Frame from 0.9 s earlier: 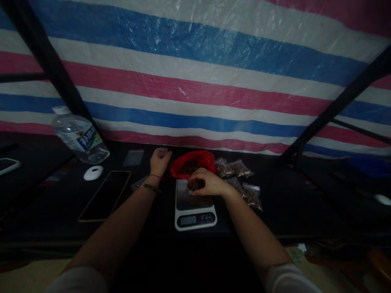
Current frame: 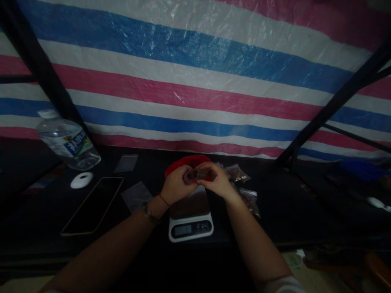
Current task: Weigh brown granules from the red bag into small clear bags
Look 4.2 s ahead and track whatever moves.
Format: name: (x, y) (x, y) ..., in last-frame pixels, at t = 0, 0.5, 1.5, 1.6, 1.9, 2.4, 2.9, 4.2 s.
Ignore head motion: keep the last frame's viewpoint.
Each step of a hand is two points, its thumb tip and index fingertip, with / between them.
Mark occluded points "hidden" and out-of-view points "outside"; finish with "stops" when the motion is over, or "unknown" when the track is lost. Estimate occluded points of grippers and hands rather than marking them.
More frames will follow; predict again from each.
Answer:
small clear measuring cup: (203, 173) (195, 175) (189, 195) (190, 198) stops
small clear zip bag: (189, 177) (188, 180) (174, 179) (174, 179) (185, 193) (201, 196) (205, 207) (204, 238)
left hand: (199, 182)/(194, 175) (201, 183)/(197, 174) (183, 162)/(187, 167) (184, 164)/(189, 170) (193, 180)/(200, 185) (200, 207)/(205, 190) (213, 217)/(210, 196) (197, 218)/(192, 224)
right hand: (197, 181)/(199, 170) (198, 179)/(195, 163) (189, 203)/(183, 185) (190, 196)/(186, 177) (199, 184)/(193, 178) (212, 191)/(212, 195) (215, 202)/(212, 187) (203, 220)/(203, 212)

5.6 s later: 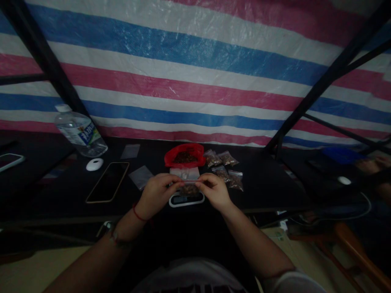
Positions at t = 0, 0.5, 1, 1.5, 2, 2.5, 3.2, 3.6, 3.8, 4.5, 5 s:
small clear zip bag: (189, 190) (189, 193) (190, 193) (190, 197) (193, 199) (212, 175) (212, 157) (222, 158) stops
small clear zip bag: (141, 177) (141, 177) (141, 177) (141, 177) (141, 177) (141, 177) (150, 171) (153, 164) (175, 145) stops
left hand: (183, 183)/(182, 185) (188, 188)/(186, 191) (187, 189)/(187, 191) (188, 192)/(189, 193) (187, 193)/(187, 194) (169, 175)/(171, 173) (151, 179)/(152, 181) (147, 165)/(148, 166) (168, 148)/(169, 149) (187, 158)/(185, 154) (184, 157)/(185, 155)
right hand: (196, 183)/(196, 184) (192, 188)/(193, 190) (193, 187)/(194, 189) (192, 191)/(191, 194) (194, 191)/(197, 193) (221, 166)/(219, 168) (218, 151)/(215, 148) (200, 145)/(196, 144) (195, 152)/(191, 151) (188, 158)/(183, 150) (188, 158)/(183, 150)

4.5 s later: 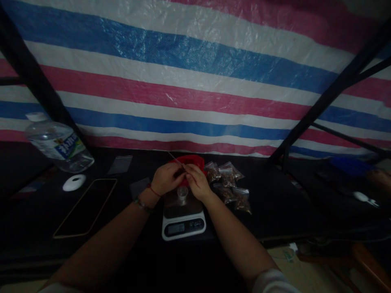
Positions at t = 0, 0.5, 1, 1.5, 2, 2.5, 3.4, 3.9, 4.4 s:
small clear zip bag: (177, 160) (175, 161) (174, 164) (173, 164) (174, 166) (173, 169) (173, 166) (180, 164) (174, 168)
left hand: (185, 174)/(184, 170) (182, 173)/(183, 171) (184, 175)/(185, 174) (183, 173)/(184, 173) (184, 174)/(185, 174) (185, 175)/(185, 177) (184, 175)/(182, 178) (182, 180)/(187, 167) (180, 175)/(180, 158)
right hand: (187, 175)/(181, 166) (187, 175)/(181, 166) (187, 175)/(181, 166) (186, 174)/(181, 168) (187, 173)/(182, 170) (188, 173)/(184, 175) (190, 174)/(182, 170) (187, 176)/(185, 168) (196, 169)/(192, 168)

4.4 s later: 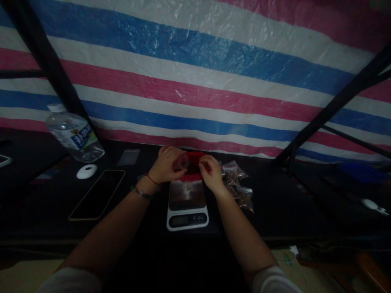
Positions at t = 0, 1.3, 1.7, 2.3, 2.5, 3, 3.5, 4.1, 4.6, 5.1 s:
small clear zip bag: (181, 162) (165, 157) (168, 159) (168, 160) (162, 160) (165, 161) (167, 161) (165, 159) stops
left hand: (186, 170)/(187, 154) (172, 159)/(170, 156) (174, 162)/(173, 158) (174, 163)/(174, 158) (168, 162)/(170, 157) (171, 165)/(172, 157) (172, 164)/(173, 159) (171, 162)/(171, 158) (170, 163)/(172, 159) (168, 161)/(171, 158)
right hand: (201, 165)/(198, 164) (187, 168)/(178, 170) (184, 168)/(177, 168) (200, 163)/(199, 156) (203, 160)/(198, 155) (203, 159)/(202, 151) (194, 169)/(189, 168) (188, 172)/(182, 171) stops

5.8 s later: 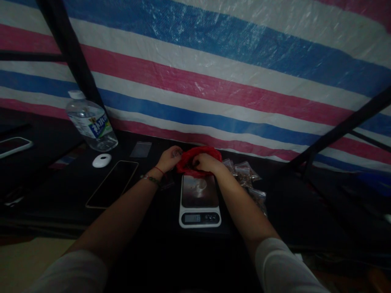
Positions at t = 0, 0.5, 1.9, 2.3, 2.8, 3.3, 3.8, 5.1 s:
small clear zip bag: (176, 153) (177, 152) (176, 153) (176, 152) (177, 153) (177, 152) (176, 152) (170, 146)
left hand: (181, 156)/(183, 153) (182, 157)/(183, 152) (181, 157)/(183, 152) (182, 157)/(183, 152) (181, 156)/(183, 152) (181, 156)/(182, 152) (180, 156)/(182, 151) (177, 149)/(172, 139)
right hand: (197, 168)/(192, 167) (200, 170)/(192, 169) (196, 168)/(190, 168) (199, 166)/(194, 165) (199, 183)/(196, 183) (199, 185)/(196, 183) (198, 185)/(193, 178) (189, 169)/(184, 165)

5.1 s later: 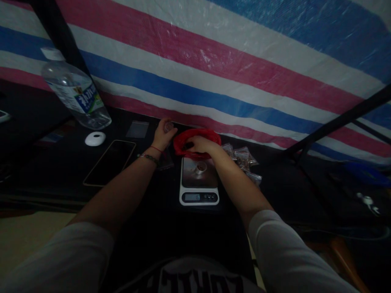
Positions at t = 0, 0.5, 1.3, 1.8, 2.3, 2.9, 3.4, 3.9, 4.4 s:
left hand: (176, 130)/(171, 120) (177, 131)/(174, 121) (177, 132)/(175, 123) stops
right hand: (188, 151)/(184, 147) (189, 151)/(183, 150) (198, 153)/(192, 149) (199, 152)/(191, 151) (198, 147)/(194, 147) (198, 152)/(192, 148) (200, 151)/(193, 150) (200, 150)/(195, 149) (200, 162)/(196, 161)

